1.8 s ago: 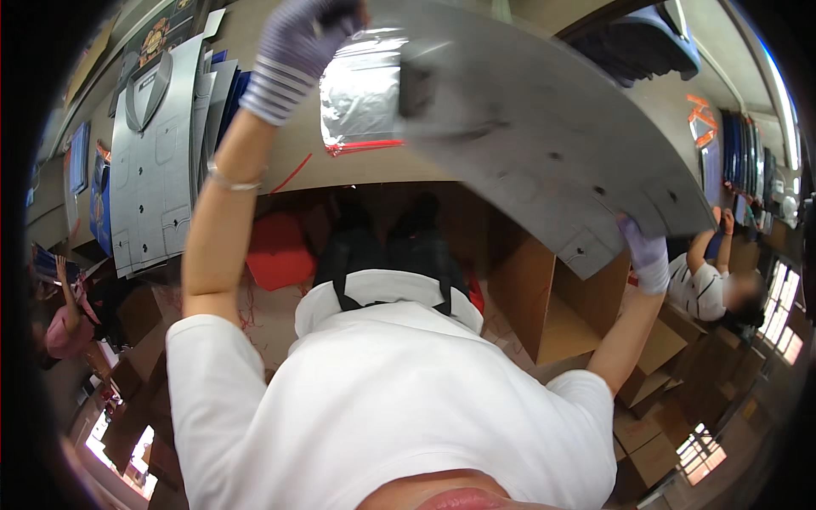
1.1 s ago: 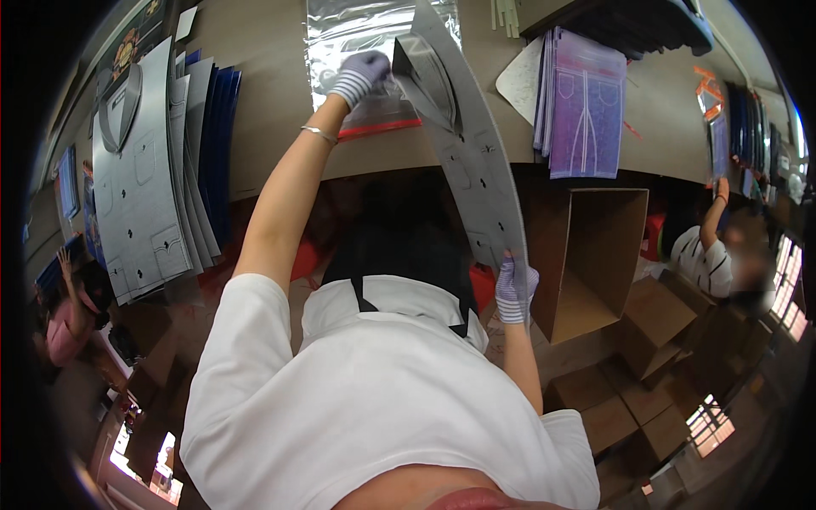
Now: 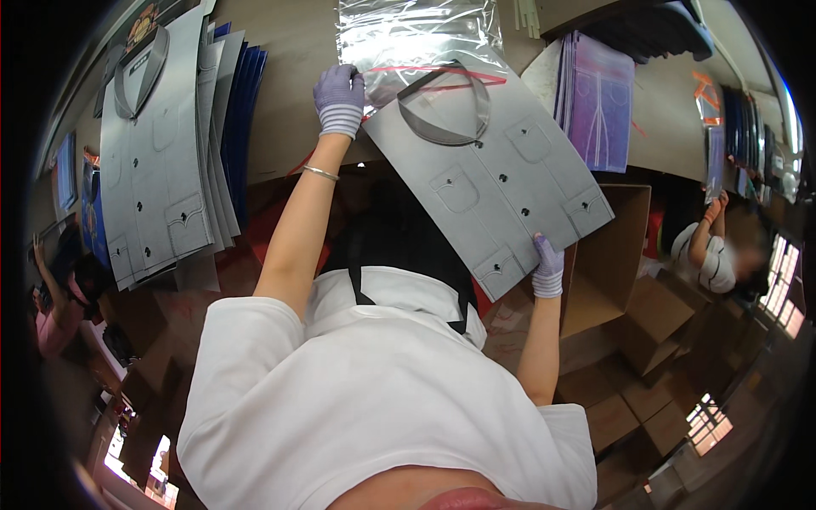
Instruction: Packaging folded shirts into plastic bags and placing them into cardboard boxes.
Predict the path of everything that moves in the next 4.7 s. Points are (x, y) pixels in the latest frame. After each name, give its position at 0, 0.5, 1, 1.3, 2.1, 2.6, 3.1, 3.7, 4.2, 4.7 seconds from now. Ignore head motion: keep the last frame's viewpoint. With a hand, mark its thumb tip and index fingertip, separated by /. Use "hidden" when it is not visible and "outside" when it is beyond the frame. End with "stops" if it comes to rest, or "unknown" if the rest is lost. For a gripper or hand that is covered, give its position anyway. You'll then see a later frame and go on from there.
grey paper shirt: (495, 172) (496, 171) (503, 171) (506, 170) (493, 169) (480, 153) (452, 146) (452, 135) (507, 114) (443, 80)
clear plastic bag: (421, 36) (432, 42) (428, 31) (425, 29) (425, 31) (436, 41) (431, 41) (454, 115) (503, 95) (442, 74)
left hand: (359, 77)/(353, 75) (386, 109)/(377, 97) (355, 78)/(352, 74) (394, 76)/(372, 64) (360, 91)/(359, 89) (389, 84)/(392, 87) (395, 79)/(370, 79) (380, 189)/(380, 187) (393, 225)/(395, 225) (440, 143)/(439, 133)
right hand: (539, 237)/(545, 220) (526, 246)/(533, 231) (529, 247)/(537, 233) (533, 242)/(543, 227) (533, 246)/(536, 231) (493, 221)/(487, 224) (518, 62)/(526, 64) (515, 195)/(512, 194) (535, 199)/(537, 178) (577, 161)/(561, 177)

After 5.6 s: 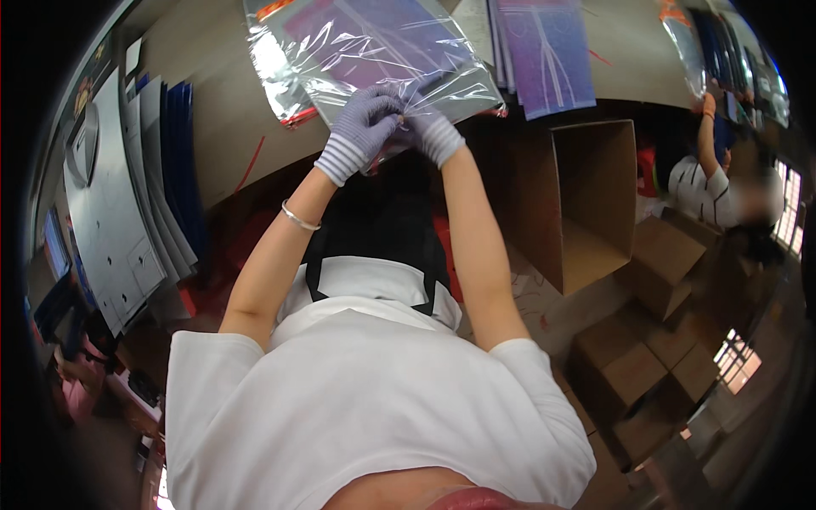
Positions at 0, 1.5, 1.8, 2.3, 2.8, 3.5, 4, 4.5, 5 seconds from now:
grey paper shirt: (395, 70) (361, 76) (361, 76) (572, 40) (623, 54) (620, 52) stops
clear plastic bag: (393, 66) (360, 73) (360, 73) (564, 24) (621, 49) (618, 46) stops
purple paper trousers: (376, 41) (273, 49) (273, 49) outside hidden hidden hidden hidden hidden
grey paper shirt: (108, 210) (108, 210) (108, 210) (108, 210) (108, 210) (66, 189) (528, 54) (465, 124) (479, 187)
left hand: (397, 118)/(398, 108) (287, 132)/(323, 121) (260, 123)/(287, 107) (256, 127)/(276, 111) (191, 134)/(181, 132) unknown
right hand: (389, 123)/(383, 103) (382, 160)/(373, 156) (465, 79)/(463, 80) (651, 130)/(658, 109) (619, 86)/(614, 76) (283, 200)/(248, 128) (563, 160)/(579, 150) (514, 237)/(524, 220) (573, 246)/(573, 229)

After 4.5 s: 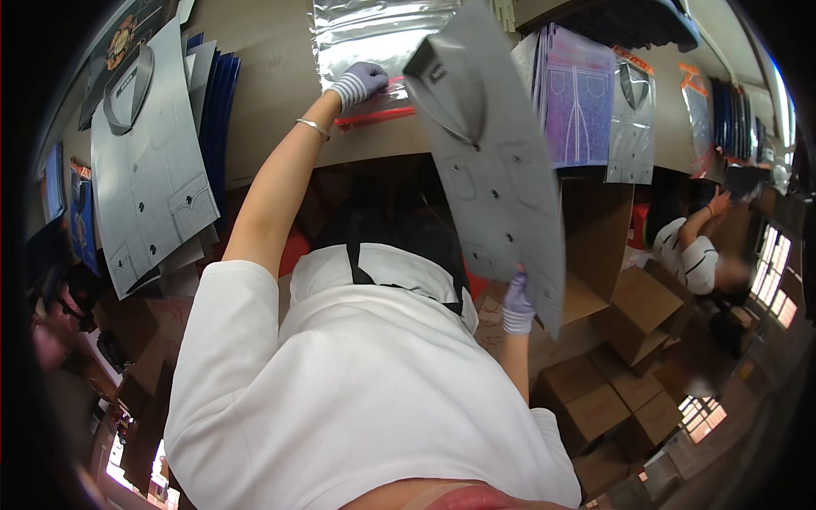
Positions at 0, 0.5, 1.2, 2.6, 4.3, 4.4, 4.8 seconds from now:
grey paper shirt: (495, 166) (498, 223) (464, 173) (458, 152) (409, 132) (421, 136) (431, 74)
clear plastic bag: (383, 51) (387, 47) (390, 40) (379, 33) (406, 126) (417, 129) (429, 69)
left hand: (379, 76)/(380, 81) (367, 36)/(363, 33) (332, 96)/(327, 90) (352, 127)/(350, 120) (363, 244)/(366, 242) (366, 252)/(369, 249) (428, 280)/(424, 275)
right hand: (519, 269)/(529, 256) (568, 283)/(570, 268) (516, 242)/(522, 227) (486, 224)/(482, 215) (459, 216)/(461, 206) (494, 188)/(490, 184) (445, 151)/(438, 140)

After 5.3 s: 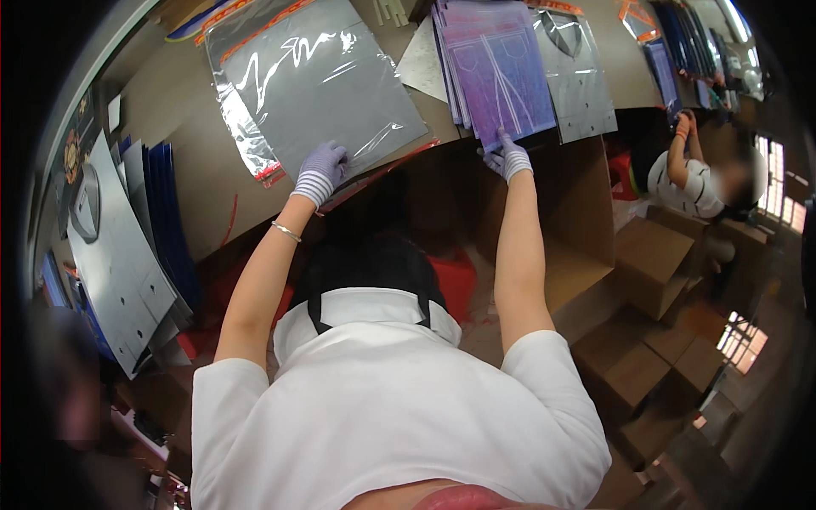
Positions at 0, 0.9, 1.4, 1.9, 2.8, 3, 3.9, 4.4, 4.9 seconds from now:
grey paper shirt: (325, 96) (314, 95) (323, 131) (328, 134) (297, 121) (305, 115) (630, 88) (574, 63) (574, 63)
clear plastic bag: (323, 89) (311, 93) (321, 129) (328, 135) (296, 117) (303, 107) (627, 95) (575, 66) (575, 66)
purple paper trousers: (500, 79) (405, 216) (304, 107) (314, 109) (294, 96) (302, 91) (629, 113) (589, 76) (589, 76)
grey paper shirt: (117, 255) (117, 255) (117, 255) (117, 255) (117, 255) (117, 255) (117, 255) (91, 275) (241, 88)
left hand: (343, 166)/(341, 159) (338, 147)/(339, 140) (305, 161)/(309, 156) (292, 215)/(306, 217) (234, 211)/(251, 191) (232, 210)/(245, 193) (246, 199)/(245, 192) (92, 272)/(97, 279) (224, 90)/(152, 46)
right hand: (503, 130)/(498, 143) (443, 266)/(438, 259) (388, 190)/(390, 186) (311, 230)/(308, 220) (366, 157)/(362, 157) (384, 112)/(390, 112) (605, 66)/(604, 67) (436, 38)/(416, 40) (347, 123)/(306, 78)

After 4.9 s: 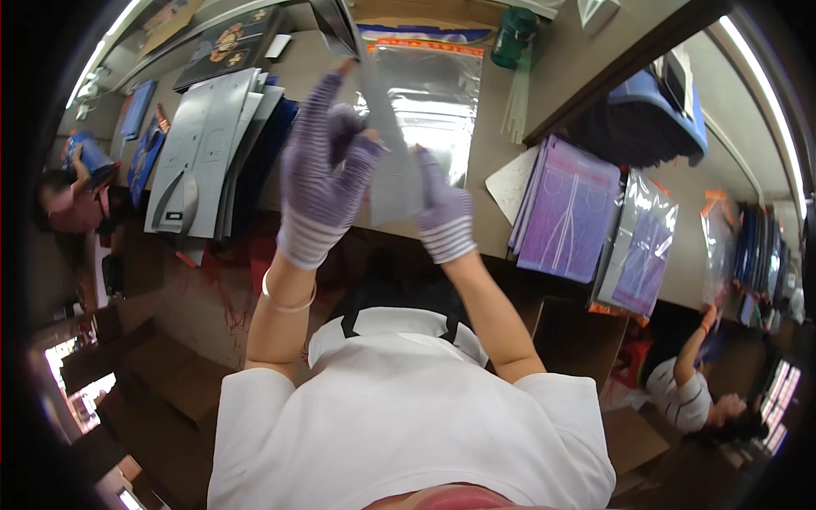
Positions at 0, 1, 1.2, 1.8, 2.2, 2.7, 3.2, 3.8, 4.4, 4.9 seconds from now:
grey paper shirt: (380, 121) (413, 232) (472, 268) (410, 266) (432, 259) (424, 259) (419, 227) (427, 220) (428, 228) (395, 217)
clear plastic bag: (427, 121) (412, 124) (394, 123) (400, 110) (397, 119) (399, 129) (419, 131) (430, 133) (433, 205) (393, 193)
left hand: (370, 138)/(348, 74) (397, 131)/(396, 133) (381, 105)/(381, 103) (379, 150)/(381, 144) (344, 164)/(343, 158) (347, 176)/(347, 169) (373, 162)/(376, 163) (384, 160)/(384, 160) (351, 280)/(348, 277) (325, 257)/(321, 245)
right hand: (431, 199)/(424, 149) (414, 341)/(423, 324) (454, 358)/(465, 351) (439, 328)/(450, 315) (444, 327)/(457, 319) (422, 327)/(431, 320) (456, 284)/(462, 289) (506, 170)/(515, 171) (446, 321)/(445, 319) (482, 239)/(483, 235)

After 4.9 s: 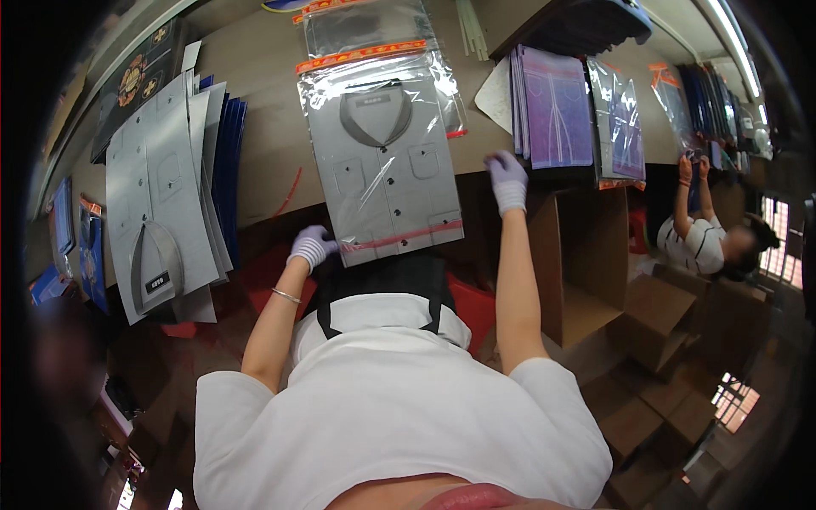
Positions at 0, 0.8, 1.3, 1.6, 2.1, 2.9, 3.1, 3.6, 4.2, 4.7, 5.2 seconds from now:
grey paper shirt: (393, 172) (390, 174) (395, 172) (393, 169) (392, 174) (394, 178) (396, 178) (458, 145) (418, 95) stops
clear plastic bag: (385, 147) (384, 149) (392, 156) (389, 152) (389, 159) (392, 159) (396, 163) (465, 135) (414, 87) stops
purple paper trousers: (556, 108) (556, 108) (556, 108) (556, 108) (556, 108) (556, 108) (556, 108) (556, 108) (556, 108) (580, 160) (495, 172)
left hand: (336, 245)/(324, 235) (320, 158)/(312, 159) (319, 155)/(316, 151) (318, 158)/(316, 153) (317, 160)/(315, 156) (324, 171)/(320, 164) (336, 196)/(333, 190) (360, 196)/(369, 192) (374, 194)/(375, 195) (418, 130)/(416, 128) (432, 145)/(433, 141)
right hand: (491, 159)/(489, 155) (433, 93)/(447, 92) (441, 85)/(446, 75) (447, 77)/(448, 66) (443, 78)/(443, 78) (457, 129)/(458, 126) (465, 160)/(465, 157) (539, 179)/(550, 144) (532, 190)/(520, 204) (572, 232)/(568, 226) (532, 227)/(525, 225)

